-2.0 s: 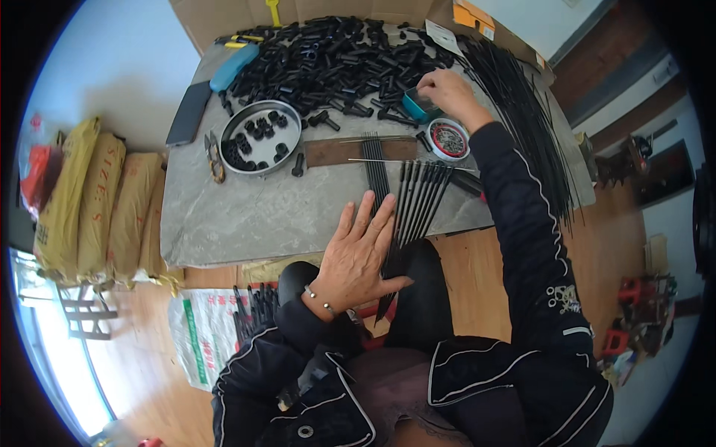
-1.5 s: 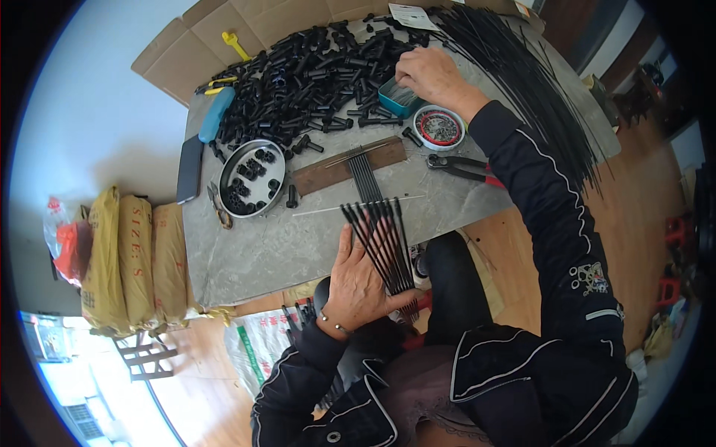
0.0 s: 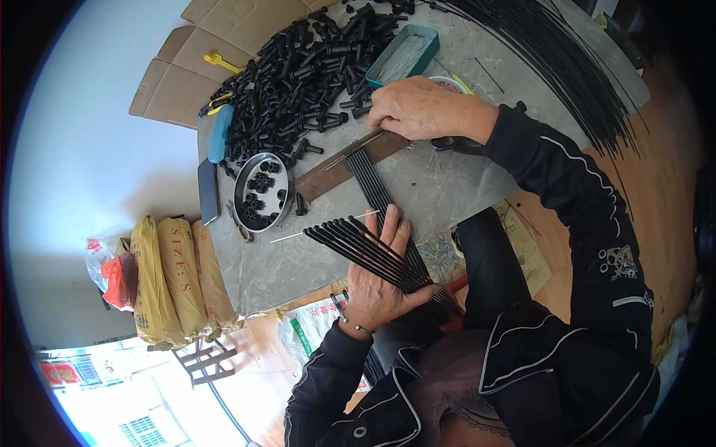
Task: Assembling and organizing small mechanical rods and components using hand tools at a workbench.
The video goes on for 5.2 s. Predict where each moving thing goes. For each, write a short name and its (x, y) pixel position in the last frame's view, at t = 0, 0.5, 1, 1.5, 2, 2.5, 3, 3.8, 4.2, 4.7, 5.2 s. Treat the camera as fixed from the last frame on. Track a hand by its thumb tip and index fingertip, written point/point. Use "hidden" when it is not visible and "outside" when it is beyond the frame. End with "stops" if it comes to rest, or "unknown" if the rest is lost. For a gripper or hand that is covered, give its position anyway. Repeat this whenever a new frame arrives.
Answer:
bundle of black umbrella ribs: hidden hidden hidden (398, 250) (400, 250) hidden hidden (401, 241) (411, 233) (231, 364) (372, 306)
right hand: (385, 125)/(383, 129) (379, 127)/(377, 131) (374, 128)/(374, 131) (372, 129)/(370, 134) (363, 130)/(359, 128) (364, 132)/(353, 136) (364, 130)/(353, 139) (360, 128)/(357, 123) (384, 201)/(363, 198) (363, 369)/(350, 357) (445, 333)/(443, 331)

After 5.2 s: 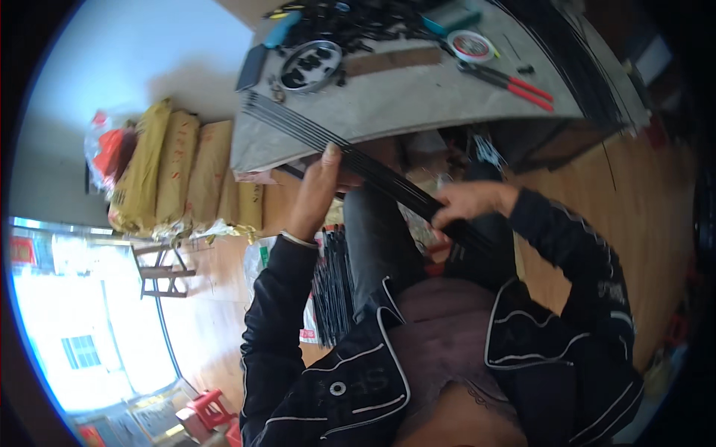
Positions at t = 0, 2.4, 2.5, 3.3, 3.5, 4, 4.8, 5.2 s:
bundle of black umbrella ribs: (375, 175) (414, 217) (419, 226) (379, 140) (404, 67) (390, 175) (436, 189) (438, 225)
left hand: (328, 143)/(351, 161) (406, 226)/(398, 203) (418, 238)/(413, 212) (399, 138)/(400, 152) (420, 82)/(431, 90) (413, 207)/(422, 204) (405, 165)/(456, 181) (436, 177)/(442, 163)
right hand: (434, 231)/(431, 233) (435, 235)/(433, 237) (431, 244)/(430, 242) (417, 262)/(403, 248) (429, 208)/(428, 183) (421, 259)/(432, 260) (518, 102)/(411, 89) (455, 152)/(449, 136)

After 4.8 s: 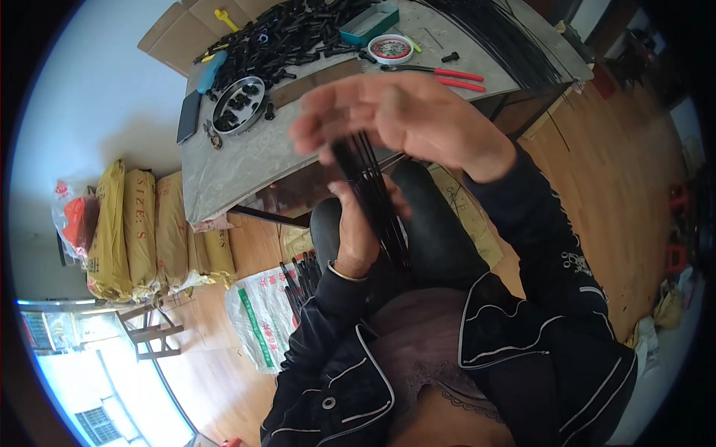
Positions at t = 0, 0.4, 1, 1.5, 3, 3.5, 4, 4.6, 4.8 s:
bundle of black umbrella ribs: (375, 201) (386, 235) (387, 240) (391, 240) stops
left hand: (338, 185)/(394, 187) (374, 189)/(378, 173) (370, 192)/(372, 175) (377, 195)/(379, 177) (383, 197)/(382, 173) stops
right hand: (404, 97)/(308, 116) (385, 160)/(376, 145) (384, 189)/(390, 187) (391, 165)/(393, 162) (403, 205)/(401, 194) (400, 202)/(398, 197) (405, 199)/(401, 195) (413, 201)/(409, 167) (413, 200)/(413, 171)

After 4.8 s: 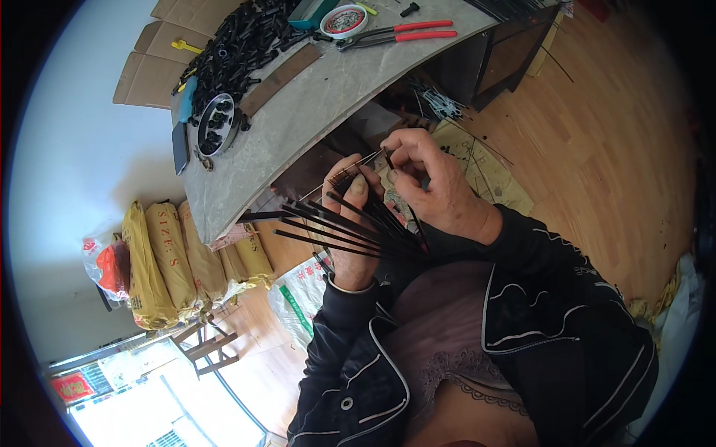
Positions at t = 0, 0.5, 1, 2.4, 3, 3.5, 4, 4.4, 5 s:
left hand: (361, 184)/(355, 156) (366, 181)/(364, 153) (366, 179)/(367, 154) (368, 181)/(370, 158) (366, 183)/(370, 159) (368, 183)/(371, 159) (366, 180)/(368, 158) stops

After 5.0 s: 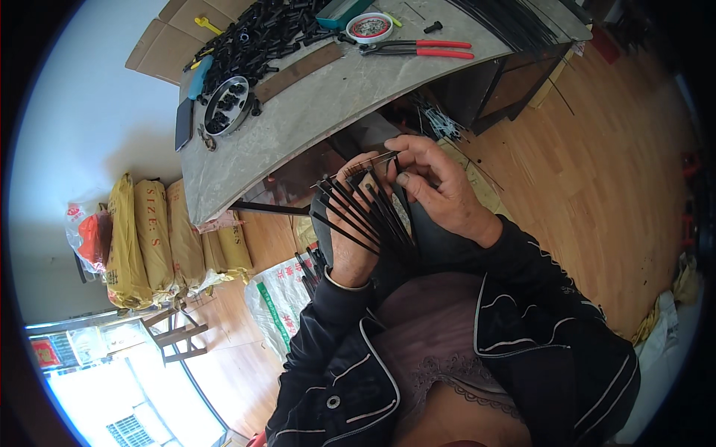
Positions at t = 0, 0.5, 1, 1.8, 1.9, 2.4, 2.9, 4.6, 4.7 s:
bundle of black umbrella ribs: (383, 221) (381, 221) (383, 220) (385, 219) (385, 219) (380, 215) (385, 224) (375, 202) (374, 199)
thin metal wire: (358, 168) (361, 168) (363, 167) (362, 167) (363, 167) (371, 163) (374, 162) (366, 156) (367, 155)
left hand: (373, 179)/(374, 157) (376, 179)/(376, 160) (374, 180)/(373, 159) (374, 184)/(370, 160) (372, 184)/(369, 159) (382, 180)/(378, 153) (376, 181)/(372, 158) (292, 123)/(302, 120) (283, 105)/(292, 103)

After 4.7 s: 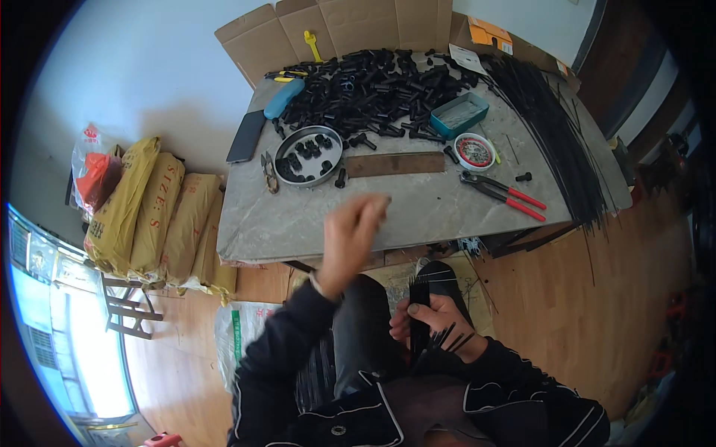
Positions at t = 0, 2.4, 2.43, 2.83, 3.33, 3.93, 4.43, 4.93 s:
bundle of black umbrella ribs: (420, 318) (425, 358) (424, 359) (423, 357) stops
thin metal wire: (428, 277) (431, 295) (429, 295) (427, 294) stops
black plastic runner sleeve: hidden (362, 288) (361, 289) (364, 284) (366, 280) (372, 274) stops
left hand: (381, 202)/(385, 199) (390, 284)/(396, 268) (391, 285)/(397, 269) (392, 284)/(398, 268) (396, 280)/(399, 265) (401, 280)/(404, 265) (401, 279)/(405, 267) (405, 281)/(405, 271)
right hand: (412, 307)/(398, 309) (421, 322)/(405, 313) (424, 320)/(407, 313) (419, 319)/(407, 320) (416, 317)/(404, 313) stops

